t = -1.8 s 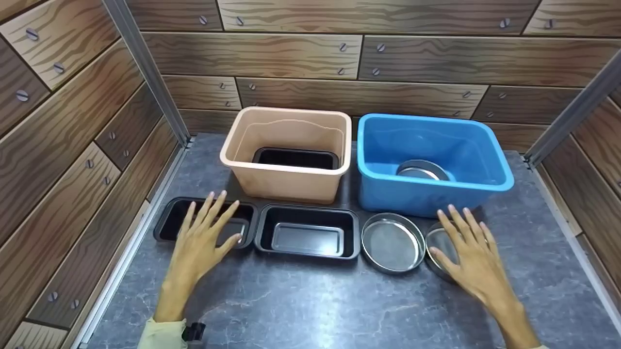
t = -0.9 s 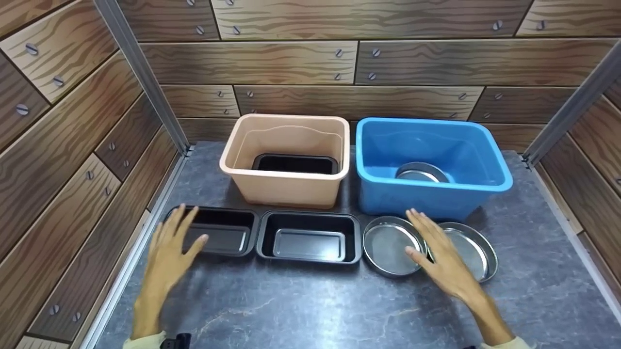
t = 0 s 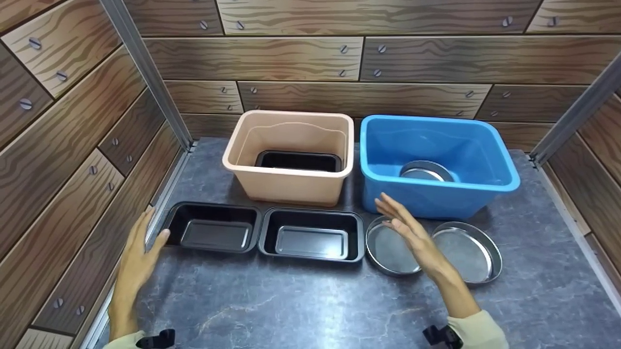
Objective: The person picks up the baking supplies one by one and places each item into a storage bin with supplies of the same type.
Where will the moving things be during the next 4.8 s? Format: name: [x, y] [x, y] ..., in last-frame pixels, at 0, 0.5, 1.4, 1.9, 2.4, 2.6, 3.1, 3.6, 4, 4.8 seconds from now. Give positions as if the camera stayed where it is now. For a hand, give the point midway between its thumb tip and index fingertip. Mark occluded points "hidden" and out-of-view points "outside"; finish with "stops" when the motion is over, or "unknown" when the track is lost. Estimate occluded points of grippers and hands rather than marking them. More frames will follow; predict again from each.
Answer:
black rectangular loaf pan: [212, 228] [212, 228] [212, 228] [212, 228] [211, 226] [208, 226] [206, 226] [203, 228] [201, 230] [174, 209]
left hand: [175, 222] [167, 225] [175, 230] [181, 230] [183, 229] [182, 228] [179, 229] [178, 230] [172, 234] [140, 228]
right hand: [394, 211] [377, 196] [357, 179] [351, 174] stops

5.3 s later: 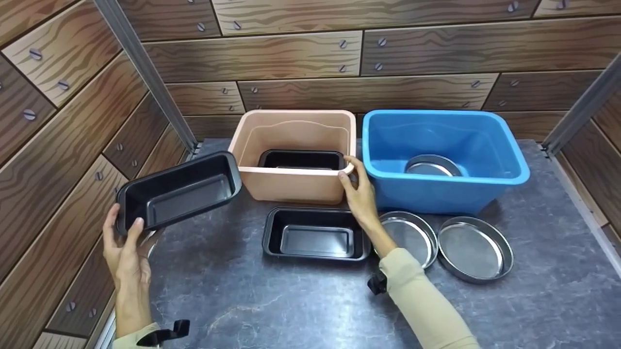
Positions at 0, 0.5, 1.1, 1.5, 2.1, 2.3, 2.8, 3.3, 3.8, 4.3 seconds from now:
black rectangular loaf pan: [179, 193] [199, 169] [230, 150] [238, 145] [252, 143] [257, 144] [267, 147] [280, 148] [294, 152] [303, 160]
left hand: [146, 216] [169, 191] [201, 165] [213, 157] [232, 149] [241, 147] [258, 145] [271, 147] [276, 154] [285, 155]

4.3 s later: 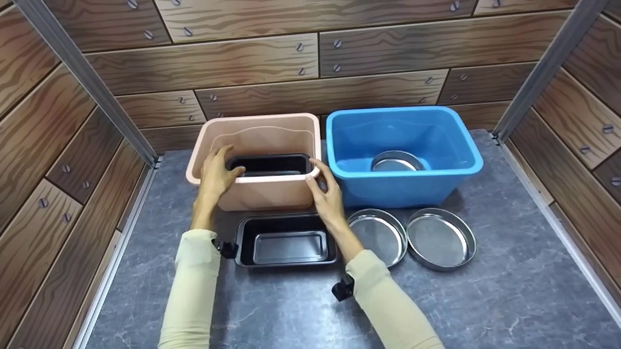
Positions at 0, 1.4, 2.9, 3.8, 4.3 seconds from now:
left hand: [250, 162] [227, 196] [250, 246] [256, 244] [248, 238]

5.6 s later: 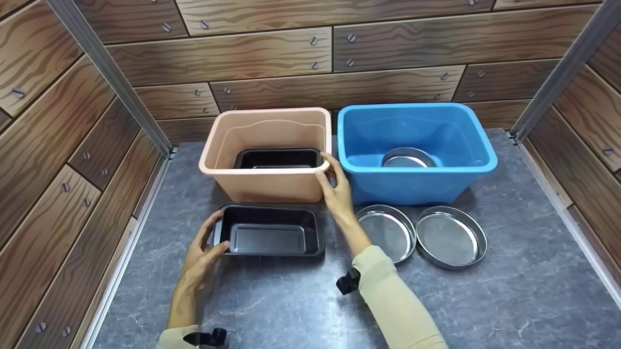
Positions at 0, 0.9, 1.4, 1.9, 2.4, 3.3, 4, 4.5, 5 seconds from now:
black rectangular loaf pan: [269, 231] [252, 208] [242, 181] [239, 159] [234, 148] [240, 143] [260, 149] [267, 154] [273, 155]
left hand: [237, 231] [207, 218] [199, 200] [198, 180] [198, 167] [210, 150] [244, 143] [239, 152] [235, 151]

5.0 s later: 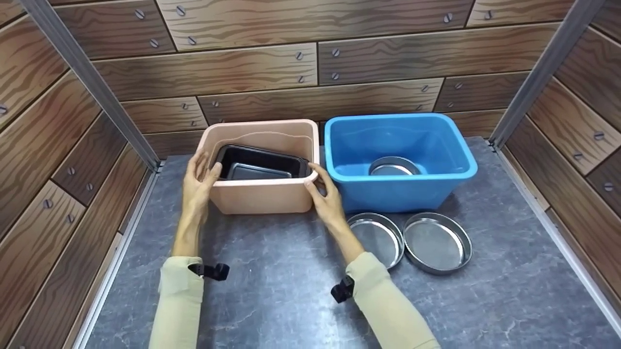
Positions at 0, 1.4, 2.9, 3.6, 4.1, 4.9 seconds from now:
left hand: [224, 163] [322, 188] [345, 174] [348, 168] stops
right hand: [317, 177] [352, 194] [468, 225] [479, 241] [469, 249] [471, 248]

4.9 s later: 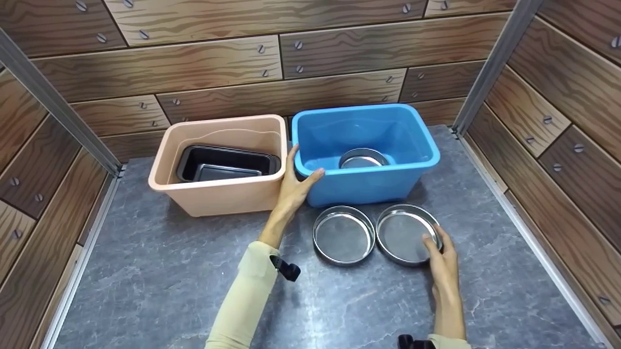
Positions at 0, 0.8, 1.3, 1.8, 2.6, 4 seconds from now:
round steel sieve: [408, 234] [411, 229] [419, 219] [421, 198] [392, 164] [365, 146]
right hand: [437, 233] [438, 237] [444, 230] [451, 213] [423, 174] [388, 147]

